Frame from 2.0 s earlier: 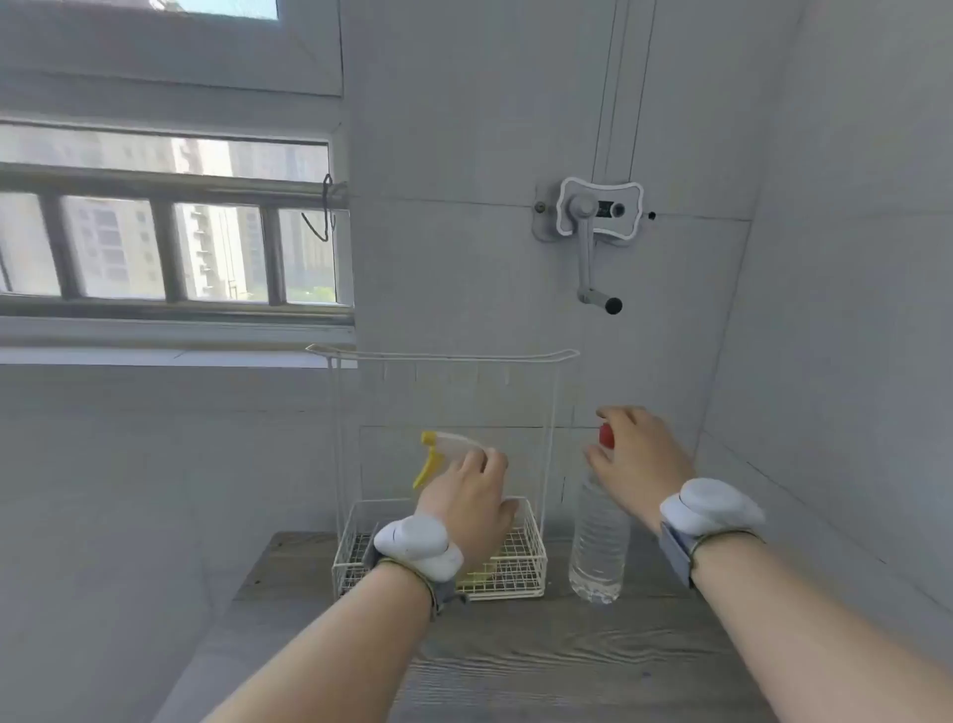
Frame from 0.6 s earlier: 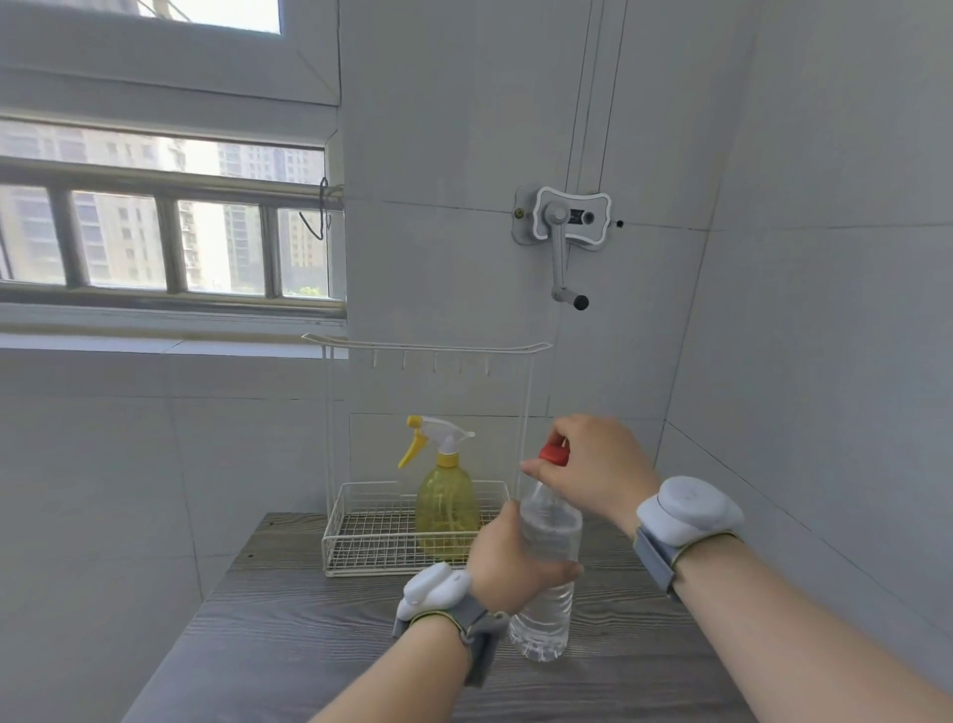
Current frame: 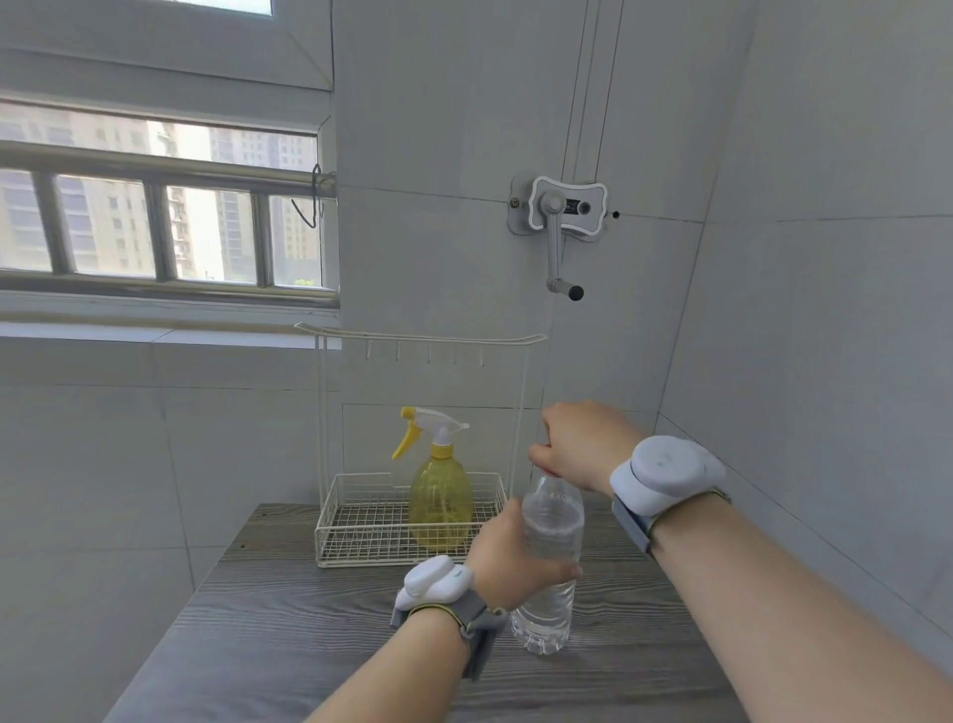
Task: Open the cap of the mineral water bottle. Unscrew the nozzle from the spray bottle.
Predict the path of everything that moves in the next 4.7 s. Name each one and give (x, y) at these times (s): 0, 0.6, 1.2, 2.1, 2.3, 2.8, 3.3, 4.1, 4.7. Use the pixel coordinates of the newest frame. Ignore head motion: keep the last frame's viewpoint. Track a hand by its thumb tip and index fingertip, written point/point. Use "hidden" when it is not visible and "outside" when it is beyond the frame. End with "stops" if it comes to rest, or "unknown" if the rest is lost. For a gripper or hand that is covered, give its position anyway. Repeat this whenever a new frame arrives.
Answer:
clear plastic water bottle: (549, 559) (548, 558) (551, 557) (550, 557) (549, 558) (549, 539) (550, 532) (554, 516) (554, 516)
red bottle cap: (550, 447) (553, 449) (557, 453) (554, 446) (554, 434) (608, 459) (594, 596) hidden hidden
yellow spray bottle body: (441, 502) (441, 502) (441, 502) (441, 502) (441, 502) (441, 502) (441, 502) (441, 502) (423, 495)
left hand: (584, 566)/(539, 511) (582, 566)/(540, 508) (582, 567)/(539, 511) (583, 565)/(540, 513) (584, 564)/(542, 510) (581, 542)/(540, 493) (582, 538)/(537, 488) (459, 501)/(433, 467) (431, 499)/(405, 464)
right hand: (540, 443)/(562, 450) (527, 463)/(544, 455) (561, 450)/(535, 448) (550, 460)/(546, 450) (554, 439)/(532, 427) (599, 463)/(611, 464) (584, 604)/(600, 609) (552, 551)/(562, 570) (443, 457)/(458, 437)

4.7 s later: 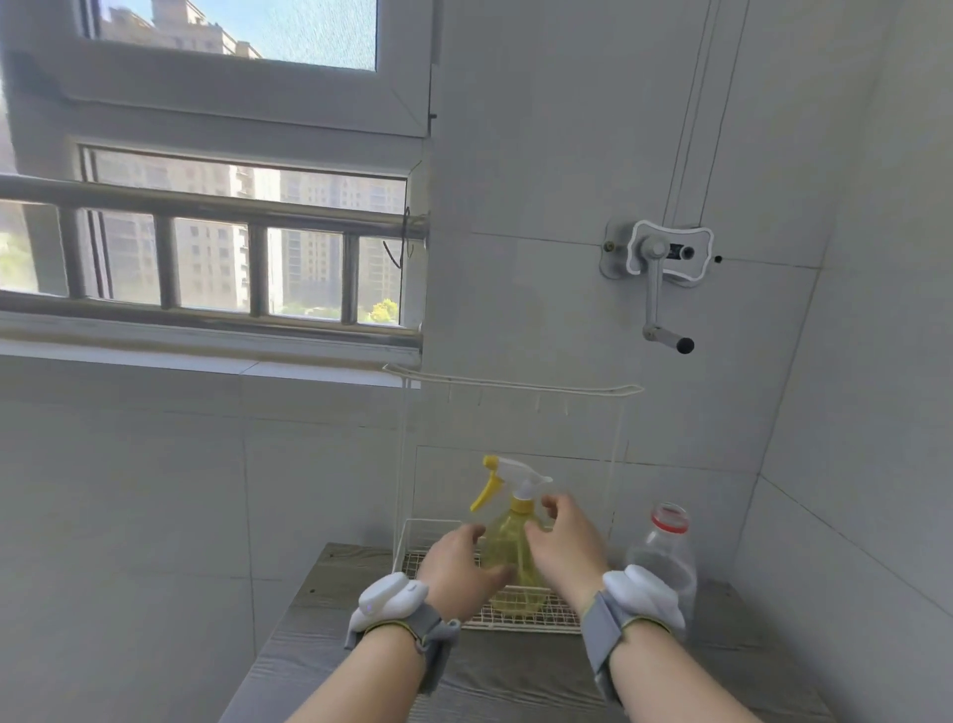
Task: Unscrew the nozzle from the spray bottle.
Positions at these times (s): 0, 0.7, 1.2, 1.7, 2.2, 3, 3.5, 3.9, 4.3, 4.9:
yellow spray bottle body: (515, 562) (512, 559) (511, 532) (519, 692) outside stops
white and yellow spray nozzle: (514, 477) (510, 480) (509, 438) (514, 544) (512, 585) (502, 588) (500, 591) (502, 592) (510, 606) (509, 602)
left hand: (514, 561)/(482, 516) (520, 558)/(489, 515) (520, 527)/(488, 481) (527, 681)/(488, 599) outside/(487, 642) outside/(514, 620) outside/(510, 642) outside/(511, 628) outside/(514, 651) outside/(512, 635)
right hand: (529, 516)/(542, 492) (511, 516)/(522, 502) (519, 483)/(523, 466) (537, 600)/(529, 581) (525, 650)/(525, 634) (482, 634)/(530, 623) (508, 665)/(504, 621) (481, 647)/(531, 622) (515, 659)/(514, 623) (489, 657)/(506, 580)

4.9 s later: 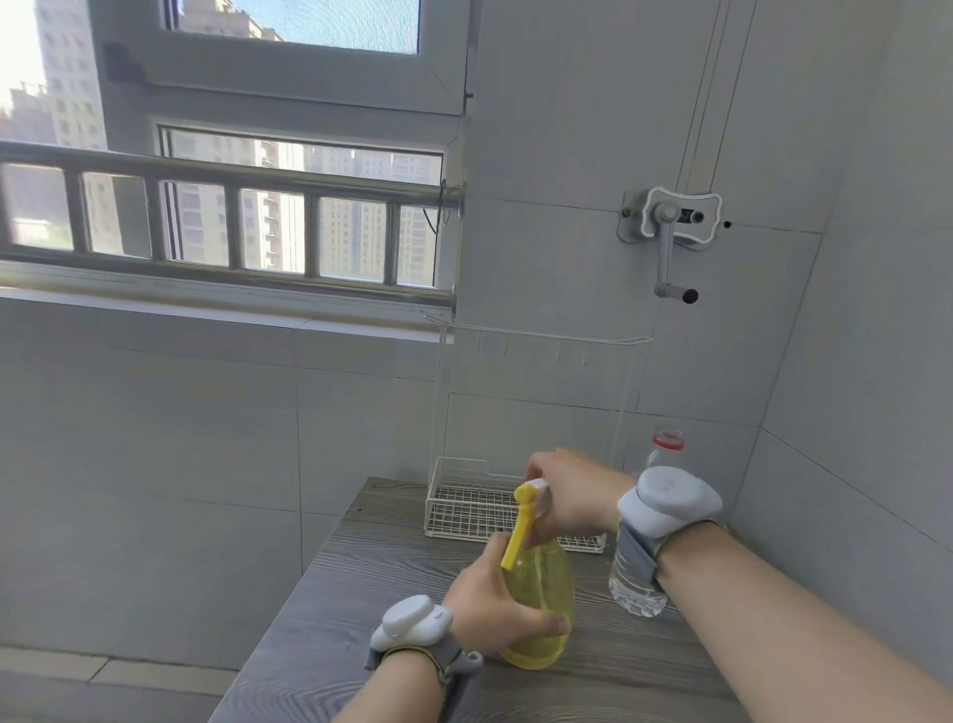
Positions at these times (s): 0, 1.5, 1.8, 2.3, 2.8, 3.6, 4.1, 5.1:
yellow spray bottle body: (535, 604) (534, 605) (533, 604) (534, 604) (535, 603) (513, 586) (506, 570) (502, 569)
white and yellow spray nozzle: (532, 499) (547, 505) (541, 508) (547, 478) (527, 442) (573, 341) (546, 443) (545, 500)
left hand: (570, 621)/(533, 536) (570, 626)/(532, 544) (567, 626)/(531, 546) (567, 627)/(531, 545) (570, 634)/(530, 549) (547, 610)/(500, 543) (533, 593)/(484, 541) (531, 590)/(486, 540)
right hand: (515, 537)/(529, 486) (506, 491)/(508, 476) (516, 482)/(496, 488) (519, 510)/(550, 436) (539, 478)/(536, 414) (573, 363)/(583, 368) (544, 459)/(542, 474) (541, 499)/(550, 520)

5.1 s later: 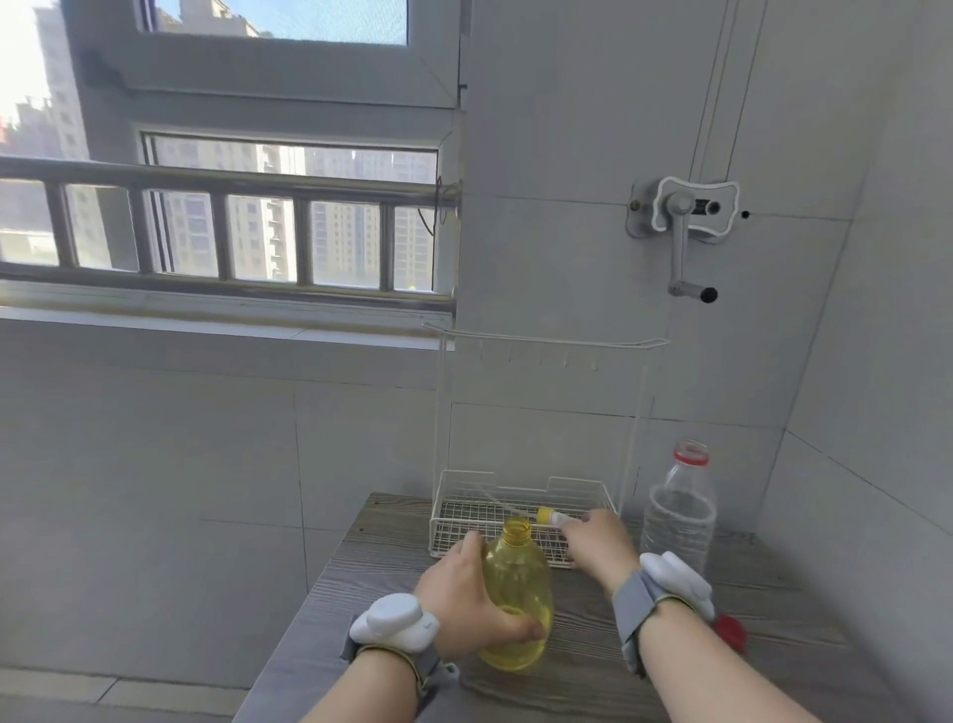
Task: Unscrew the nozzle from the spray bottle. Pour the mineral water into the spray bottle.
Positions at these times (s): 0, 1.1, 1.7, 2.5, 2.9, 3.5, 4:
clear plastic water bottle: (677, 529) (689, 554) (679, 557) (663, 572) (635, 596) (622, 584) (626, 576)
yellow spray bottle body: (515, 599) (535, 623) (533, 619) (532, 618) (512, 611) stops
left hand: (547, 624)/(497, 565) (561, 649)/(524, 578) (555, 647)/(522, 576) (548, 652)/(517, 573) (530, 645)/(496, 561) stops
right hand: (556, 516)/(566, 539) (637, 515)/(715, 477) (626, 529)/(662, 509) (604, 547)/(636, 487) (587, 589)/(598, 512) (594, 595)/(583, 519) (602, 588)/(585, 514)

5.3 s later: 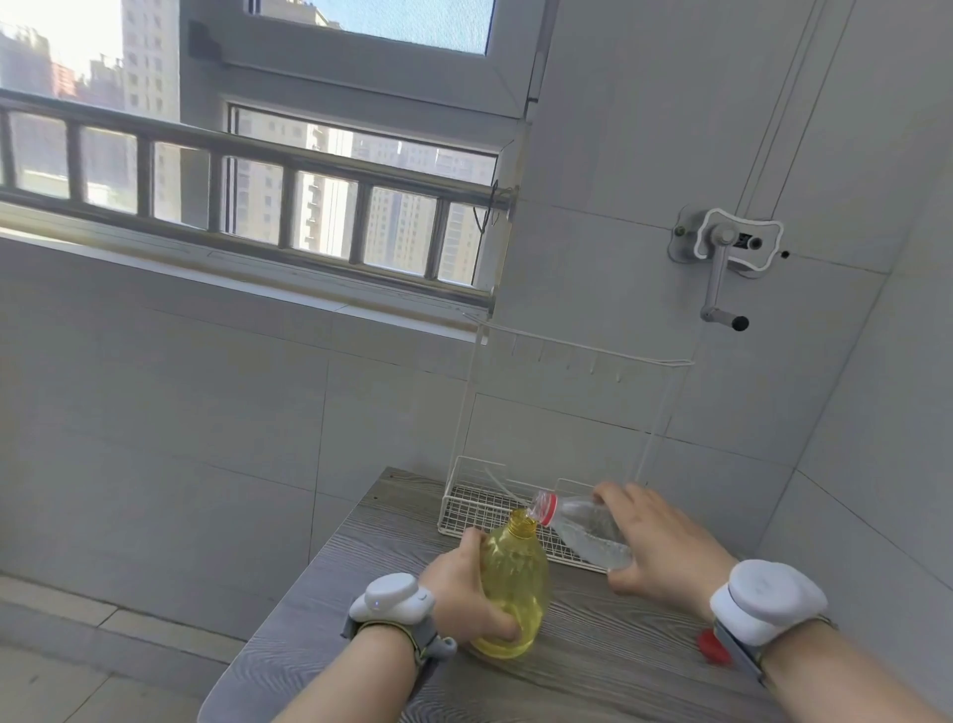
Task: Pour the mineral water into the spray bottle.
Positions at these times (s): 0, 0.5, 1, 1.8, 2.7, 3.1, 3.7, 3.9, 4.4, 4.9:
clear plastic water bottle: (625, 547) (625, 546) (629, 535) (639, 522) (647, 523) stops
right hand: (604, 563)/(588, 492) (602, 559)/(587, 492) (606, 556)/(590, 487) (611, 543)/(597, 473) (622, 544)/(603, 475) stops

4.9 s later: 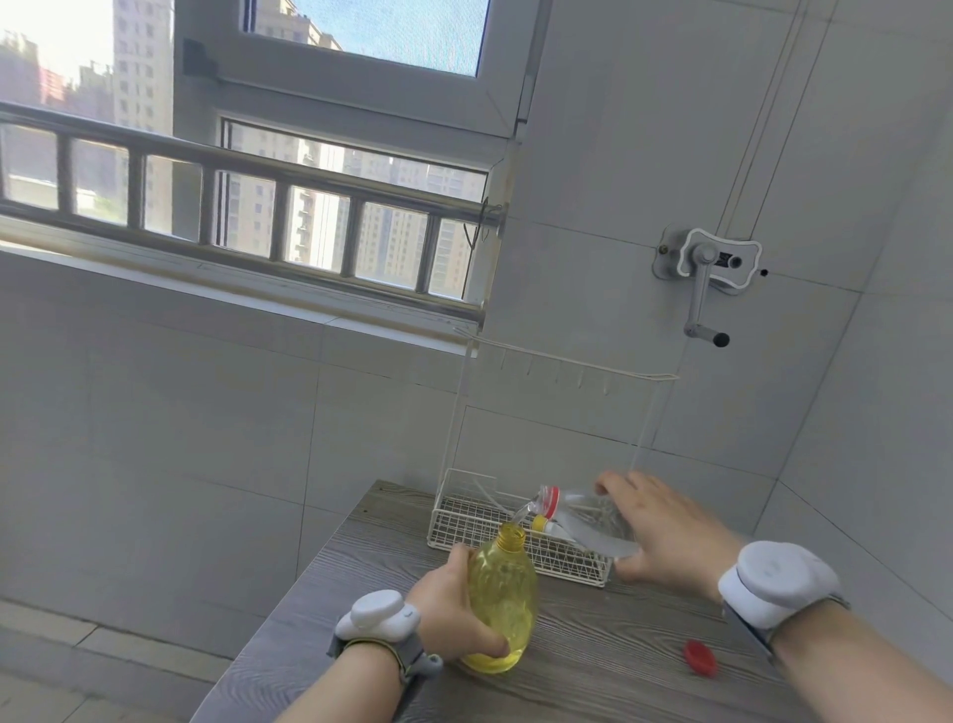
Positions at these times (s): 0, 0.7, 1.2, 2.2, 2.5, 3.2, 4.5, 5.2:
right hand: (604, 553)/(588, 483) (610, 545)/(592, 479) (609, 542)/(592, 473) (614, 544)/(596, 477) (614, 545)/(596, 474) (615, 539)/(596, 474) stops

